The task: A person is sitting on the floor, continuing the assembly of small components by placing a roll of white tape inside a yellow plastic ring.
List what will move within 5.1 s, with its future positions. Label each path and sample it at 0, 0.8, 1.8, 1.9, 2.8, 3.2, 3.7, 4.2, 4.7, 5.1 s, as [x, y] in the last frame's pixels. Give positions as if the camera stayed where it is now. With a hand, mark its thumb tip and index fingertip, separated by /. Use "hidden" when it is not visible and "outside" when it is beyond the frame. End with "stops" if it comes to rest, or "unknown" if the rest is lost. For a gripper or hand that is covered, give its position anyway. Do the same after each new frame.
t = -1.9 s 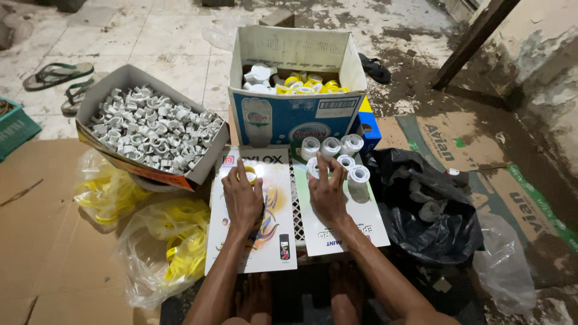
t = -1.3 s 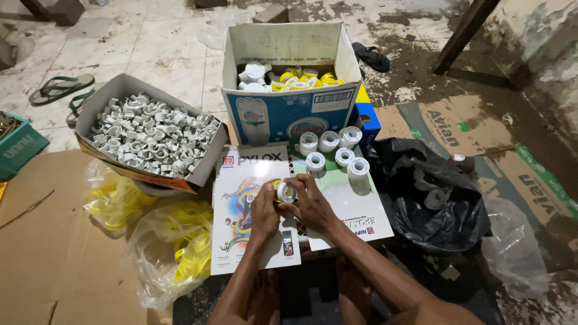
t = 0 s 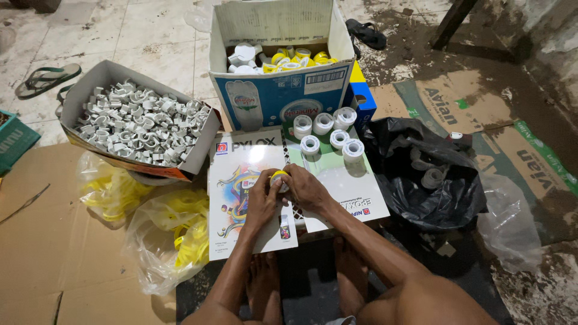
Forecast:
white tape roll: [282, 183] [283, 184] [291, 101] [300, 67] hidden hidden hidden hidden hidden hidden
yellow plastic ring: [280, 176] [277, 180] [285, 97] [295, 61] hidden hidden hidden hidden hidden hidden
clear plastic bag of yellow rings: [170, 238] [170, 238] [170, 238] [170, 238] [170, 238] [174, 231] [176, 237] [180, 244] [178, 239] [177, 236]
left hand: [279, 185]/[281, 176] [279, 182]/[281, 181] [276, 182]/[281, 185] [278, 182]/[281, 187] [267, 183]/[271, 183] [169, 231]/[172, 230] [186, 257]/[182, 234] [190, 244]/[180, 248] [218, 270]/[191, 249] [211, 270]/[195, 247]
right hand: [281, 182]/[283, 179] [284, 180]/[281, 175] [283, 117]/[296, 85] [291, 77]/[306, 51] [281, 164]/[280, 151] [282, 192]/[280, 186] [286, 193]/[280, 188] stops

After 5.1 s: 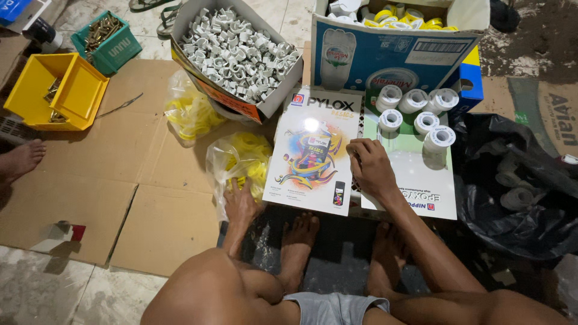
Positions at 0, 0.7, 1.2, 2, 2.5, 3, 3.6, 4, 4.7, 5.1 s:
handful of yellow rings: hidden [242, 184] [241, 183] [251, 160] [341, 140] [335, 144] stops
handful of yellow rings: hidden hidden hidden hidden hidden hidden hidden hidden [242, 184] [230, 185]
left hand: [258, 209]/[250, 185] [253, 204]/[248, 195] [236, 193]/[240, 179] [254, 180]/[254, 163] [345, 167]/[355, 141] [345, 177]/[340, 127] [232, 194]/[236, 189] [248, 218]/[241, 182] [261, 209]/[256, 192] [244, 203]/[236, 188]
right hand: [354, 160]/[349, 155] [353, 160]/[349, 154] [354, 160]/[349, 155] [354, 159]/[349, 154] [365, 152]/[360, 134] [342, 172]/[348, 142] [347, 161]/[350, 138] [346, 157]/[354, 133] [343, 159]/[353, 140] [345, 159]/[355, 141]

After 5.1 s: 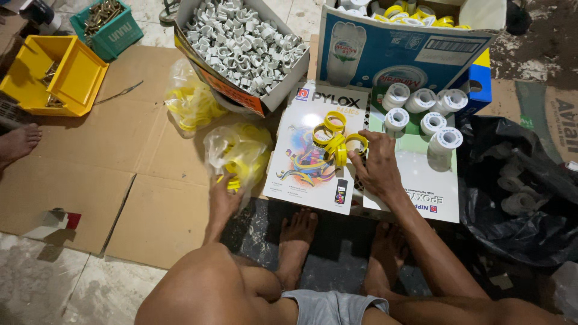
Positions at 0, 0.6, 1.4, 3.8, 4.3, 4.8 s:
handful of yellow rings: [336, 140] [336, 140] [344, 132] [339, 125] stops
handful of yellow rings: [231, 179] [226, 160] [356, 141] [370, 142] [374, 143] [374, 138]
left hand: [244, 197]/[237, 181] [241, 176]/[229, 164] [349, 160]/[347, 144] [366, 176]/[365, 162] stops
right hand: [351, 157]/[361, 139] [355, 158]/[363, 140] [361, 157]/[367, 138] outside outside outside

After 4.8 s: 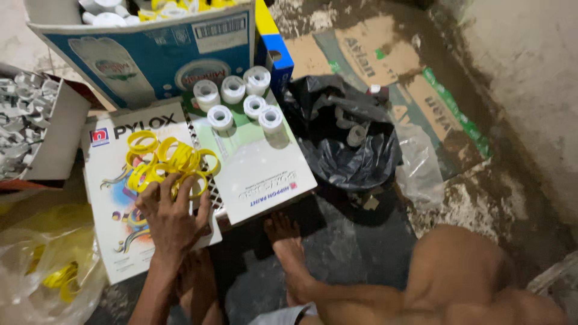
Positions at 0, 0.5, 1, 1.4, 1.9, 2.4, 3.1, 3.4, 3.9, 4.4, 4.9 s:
handful of yellow rings: [155, 178] [146, 180] [137, 196] [123, 210] stops
white tape roll: [219, 116] [219, 116] [219, 116] [213, 118] [220, 158] [218, 162] [222, 167] [223, 168] [226, 165] [229, 159] [172, 1]
yellow plastic ring: hidden hidden [197, 167] [198, 167] [201, 177] [204, 173] [208, 167] [212, 166] [213, 166] [216, 160] outside
left hand: [205, 198]/[195, 185] [192, 197]/[189, 199] [195, 195]/[183, 188] [205, 185]/[203, 180] [212, 190]/[199, 168] [214, 193]/[201, 169] [210, 180]/[204, 171] [212, 182]/[205, 176] [213, 185]/[203, 170] [200, 191]/[191, 174] [195, 201]/[182, 173]
right hand: [455, 298]/[435, 313] [241, 218]/[240, 212] [220, 146]/[219, 136] [208, 137]/[210, 126] [210, 175]/[212, 146] [208, 184]/[206, 158] [211, 189]/[204, 153] [217, 177]/[210, 162] [218, 170]/[214, 158] [219, 164]/[219, 152] [160, 5]/outside

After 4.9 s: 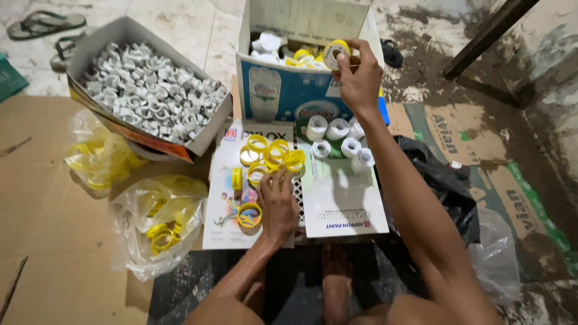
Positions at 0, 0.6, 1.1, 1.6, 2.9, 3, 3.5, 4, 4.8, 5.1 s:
white tape roll: [322, 149] [322, 149] [320, 156] [323, 166] [306, 184] [305, 183] [304, 184] [328, 118] hidden hidden
yellow plastic ring: hidden [286, 174] [307, 185] [305, 176] [300, 177] [301, 177] [300, 178] [322, 117] hidden hidden
left hand: [290, 203]/[291, 177] [296, 195]/[290, 189] [309, 201]/[304, 179] [306, 188]/[299, 189] [306, 186]/[305, 174] [306, 186]/[306, 174] [301, 186]/[302, 176] [302, 187]/[297, 174] [299, 188]/[288, 158] [299, 183]/[297, 170]
right hand: [341, 59]/[342, 48] [333, 95]/[340, 88] [315, 170]/[322, 161] [320, 174]/[327, 162] [313, 186]/[302, 175] [313, 185]/[303, 176] [307, 192]/[302, 174] [326, 129]/[328, 106] [348, 96]/[352, 91] [353, 173]/[361, 154]

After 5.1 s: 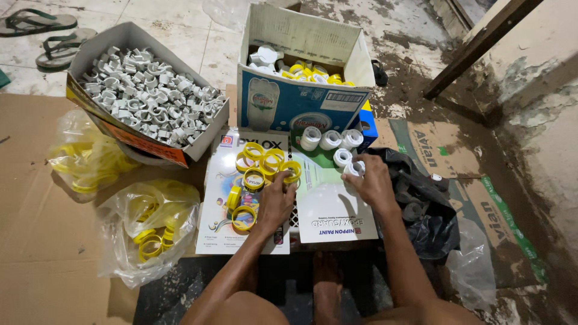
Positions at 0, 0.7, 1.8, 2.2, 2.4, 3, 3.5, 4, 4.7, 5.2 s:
white tape roll: [356, 169] [307, 182] [309, 190] [307, 191] [305, 191] [304, 193] [320, 171] [327, 66] hidden hidden
yellow plastic ring: [291, 170] [288, 172] [296, 182] [299, 186] [302, 185] [301, 185] [311, 170] hidden hidden hidden
white tape roll: [311, 135] [311, 135] [311, 135] [311, 135] [311, 135] [311, 135] [311, 135] [311, 135] [311, 136] [322, 167]
yellow plastic ring: hidden hidden [290, 173] [290, 173] [290, 173] [290, 173] [290, 173] [290, 172] [291, 179] [298, 184]
left hand: [295, 190]/[293, 178] [292, 187]/[296, 180] [296, 195]/[298, 191] [303, 195]/[300, 191] [302, 193]/[300, 187] [302, 194]/[301, 186] [299, 190]/[293, 190] [299, 197]/[298, 194] [294, 197]/[291, 194] [300, 194]/[297, 193]
right hand: [347, 182]/[354, 164] [297, 196]/[308, 172] [300, 202]/[305, 179] [298, 208]/[308, 177] [306, 197]/[306, 180] [307, 194]/[304, 182] [310, 179]/[318, 159] [323, 71]/[330, 55] [309, 152]/[314, 141] [314, 175]/[327, 160]

